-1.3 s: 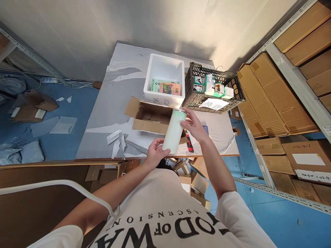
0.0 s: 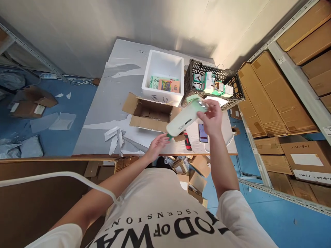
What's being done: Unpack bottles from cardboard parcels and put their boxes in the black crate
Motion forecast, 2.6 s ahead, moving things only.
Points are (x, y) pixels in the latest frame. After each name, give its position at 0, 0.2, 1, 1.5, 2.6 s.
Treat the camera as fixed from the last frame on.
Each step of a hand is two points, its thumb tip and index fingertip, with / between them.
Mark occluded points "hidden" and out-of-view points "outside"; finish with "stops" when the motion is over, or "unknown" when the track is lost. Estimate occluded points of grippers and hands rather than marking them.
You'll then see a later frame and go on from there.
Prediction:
pale green bottle: (185, 118) (191, 122) (177, 131) hidden hidden
green and white bottle box: (170, 136) (171, 131) (172, 134) (175, 133) (179, 134)
left hand: (166, 140)/(168, 135) (174, 148)/(177, 138) (171, 146)/(176, 139) (171, 144)/(176, 139) (173, 137)/(178, 134)
right hand: (196, 115)/(204, 105) (203, 121)/(212, 114) (180, 136)/(178, 129) (176, 138)/(175, 131) (181, 139)/(182, 128)

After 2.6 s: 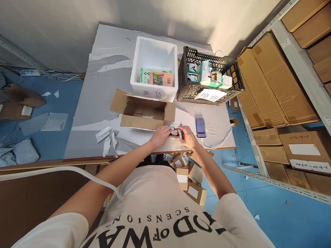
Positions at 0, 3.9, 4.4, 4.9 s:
green and white bottle box: (175, 133) (238, 83) stops
brown cardboard parcel with loose flaps: (144, 112) (152, 130) (151, 131) (149, 129)
red and black utility knife: (179, 143) (179, 143) (179, 131) (144, 127)
left hand: (168, 136)/(173, 133) (134, 133)/(133, 129) (140, 134)/(142, 133) (144, 142)/(146, 137)
right hand: (176, 138)/(177, 127) (172, 135)/(172, 138) (179, 138)/(183, 134) (158, 133)/(149, 126)

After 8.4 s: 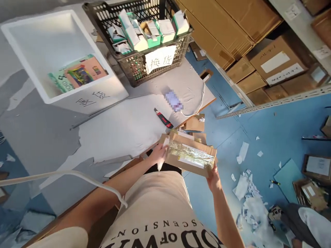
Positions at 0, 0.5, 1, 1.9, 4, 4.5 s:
brown cardboard parcel with loose flaps: (189, 154) (196, 151) (185, 147) hidden hidden hidden
right hand: (215, 166)/(208, 156) (216, 161)/(210, 159) (206, 142)/(205, 137) (72, 213)/(65, 198) unknown

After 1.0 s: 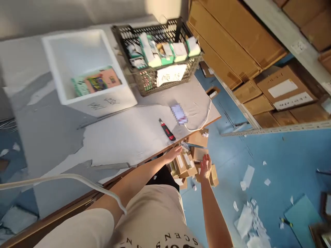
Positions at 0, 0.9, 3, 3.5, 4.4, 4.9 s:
taped cardboard parcel with white labels: hidden hidden (141, 210) (142, 210) (122, 227) outside
right hand: (207, 161)/(207, 155) (54, 222)/(51, 202) unknown

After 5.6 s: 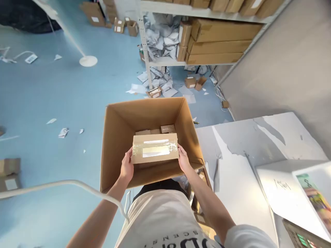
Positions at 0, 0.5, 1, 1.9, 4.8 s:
taped cardboard parcel with white labels: (155, 148) (211, 164) (266, 219) (251, 208) (251, 210)
left hand: (128, 151)/(134, 145) (190, 151)/(194, 145) (254, 192)/(248, 185) (236, 194)/(236, 188) (240, 195)/(236, 187)
right hand: (179, 147)/(175, 142) (240, 196)/(233, 181) outside/(281, 247) (246, 235)/(253, 233) (255, 244)/(255, 238)

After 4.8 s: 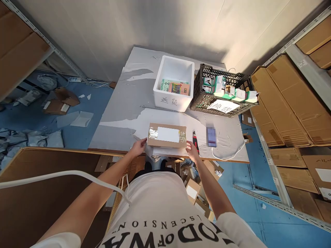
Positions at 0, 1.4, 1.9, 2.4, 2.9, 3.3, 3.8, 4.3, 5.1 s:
red and black utility knife: (195, 142) (195, 142) (195, 142) (195, 142) (195, 138) (197, 126) (161, 125) (184, 128) (201, 134)
left hand: (150, 143)/(149, 139) (151, 147)/(151, 141) (151, 137)/(152, 136) (153, 129)/(151, 135) (152, 130)/(151, 126) (162, 143)/(168, 138) stops
right hand: (184, 147)/(185, 142) (181, 148)/(182, 142) (182, 141)/(185, 141) (184, 134)/(185, 138) (192, 143)/(197, 140) (195, 133)/(195, 125) (167, 132)/(157, 128) (191, 134)/(179, 131) (212, 139)/(197, 133)

